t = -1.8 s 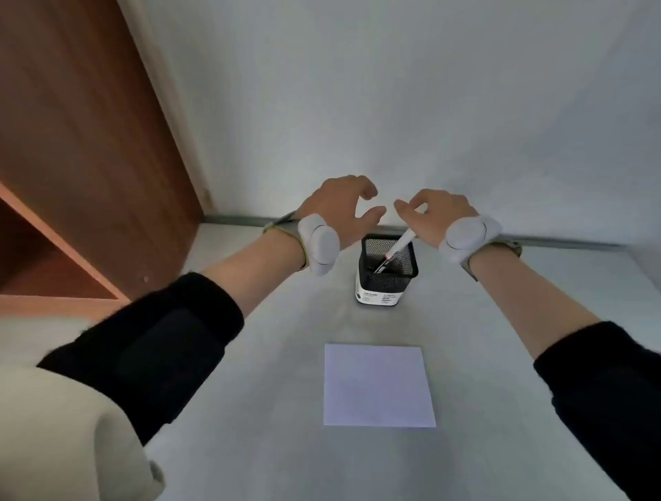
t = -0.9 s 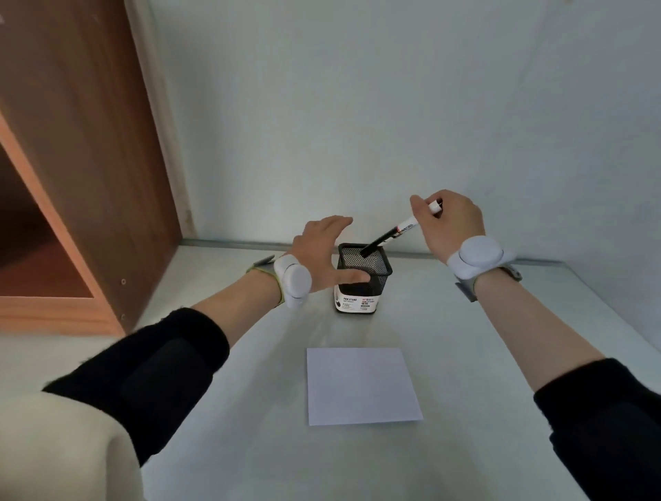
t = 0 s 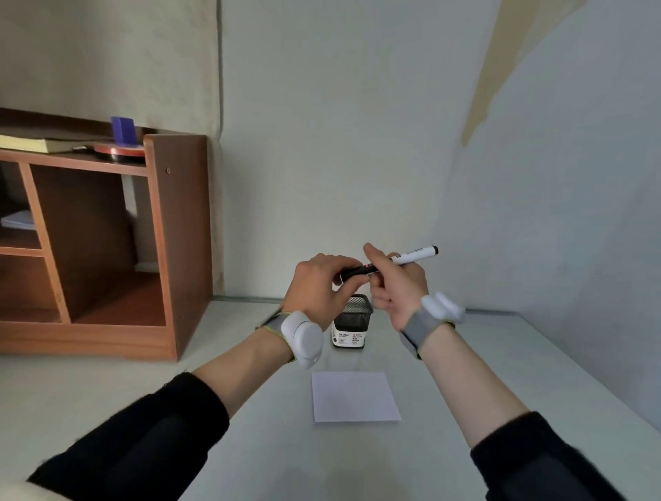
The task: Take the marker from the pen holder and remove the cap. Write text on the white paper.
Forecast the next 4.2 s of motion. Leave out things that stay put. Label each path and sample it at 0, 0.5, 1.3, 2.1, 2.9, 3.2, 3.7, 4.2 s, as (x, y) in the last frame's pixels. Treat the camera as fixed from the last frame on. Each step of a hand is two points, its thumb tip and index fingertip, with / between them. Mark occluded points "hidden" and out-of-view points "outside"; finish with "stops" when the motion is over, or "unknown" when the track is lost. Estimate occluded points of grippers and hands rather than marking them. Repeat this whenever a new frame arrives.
white marker pen: (397, 260) (439, 271) (417, 271) (386, 331) (356, 346) (350, 349) (344, 352) (343, 353)
black marker cap: (351, 274) (381, 279) (346, 296) (321, 349) stops
left hand: (367, 274)/(364, 267) (390, 276)/(386, 291) (348, 300)/(355, 297) (325, 347)/(323, 344) (330, 394)/(321, 371) (329, 396)/(321, 369) (328, 390)/(321, 370) (328, 388)/(321, 370)
right hand: (364, 248)/(382, 269) (400, 270)/(419, 279) (397, 269)/(410, 278) (373, 328)/(385, 336) (343, 341)/(341, 356) (332, 350)/(342, 363) (330, 356)/(338, 366) (328, 356)/(338, 367)

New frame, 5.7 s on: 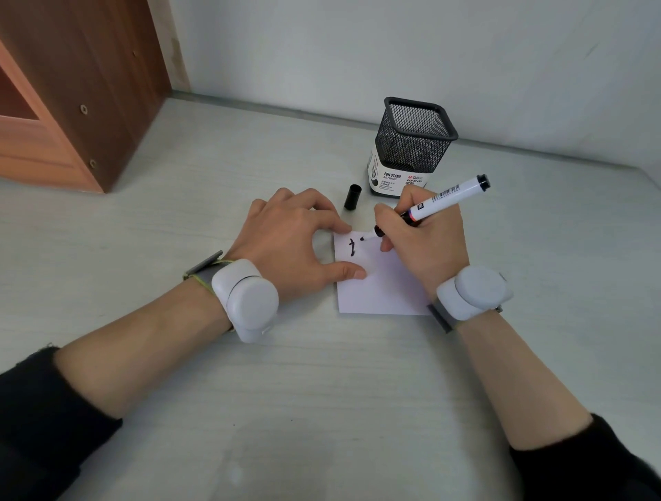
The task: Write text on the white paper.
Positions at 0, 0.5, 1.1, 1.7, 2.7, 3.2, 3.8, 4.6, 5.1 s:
white marker pen: (424, 209) (421, 210) (420, 211) (438, 209) (424, 211) (421, 212) (420, 214) (423, 214) (443, 210)
right hand: (381, 212)/(398, 228) (379, 212)/(393, 228) (376, 218)/(394, 233) (394, 214)/(407, 227) (382, 211)/(397, 229) (378, 220)/(396, 233) (377, 222)/(394, 237) (386, 226)/(407, 236) (389, 206)/(406, 226)

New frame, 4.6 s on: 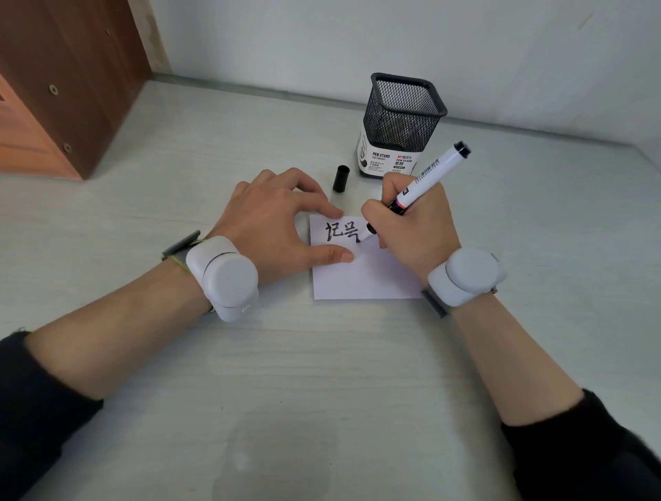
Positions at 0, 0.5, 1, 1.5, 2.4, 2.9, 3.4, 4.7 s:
white marker pen: (412, 193) (432, 188) (430, 196) (427, 196) (435, 194) stops
right hand: (374, 208)/(396, 216) (378, 187)/(395, 207) (378, 192)/(400, 213) (378, 196)/(397, 217) (390, 199)/(407, 216) (395, 204)/(409, 217) (391, 206)/(409, 220) (394, 209)/(416, 217)

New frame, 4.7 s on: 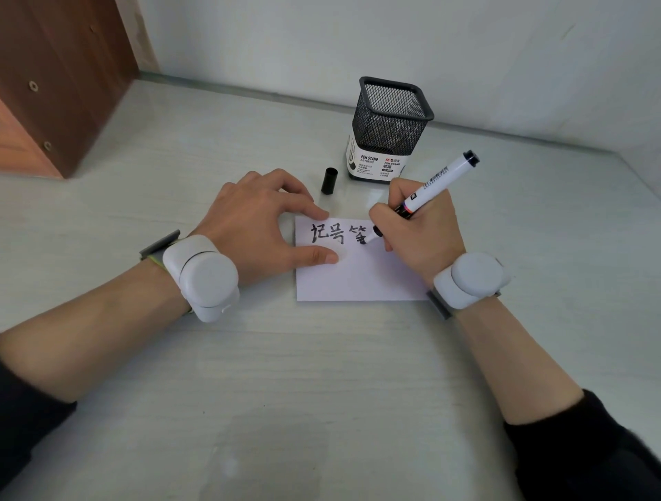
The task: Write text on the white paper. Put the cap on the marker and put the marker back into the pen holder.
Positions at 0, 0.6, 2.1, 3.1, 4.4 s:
white marker pen: (418, 198) (428, 187) (518, 131) (654, 63) (426, 70)
black marker cap: (328, 181) (328, 181) (376, 164) (485, 112) (391, 114)
left hand: (340, 254)/(333, 215) (340, 250)/(330, 215) (390, 180)/(376, 171) (491, 92)/(510, 156) (392, 151)/(369, 88)
right hand: (381, 211)/(403, 220) (379, 183)/(395, 211) (446, 110)/(483, 142) (509, 70)/(584, 122) (396, 56)/(420, 101)

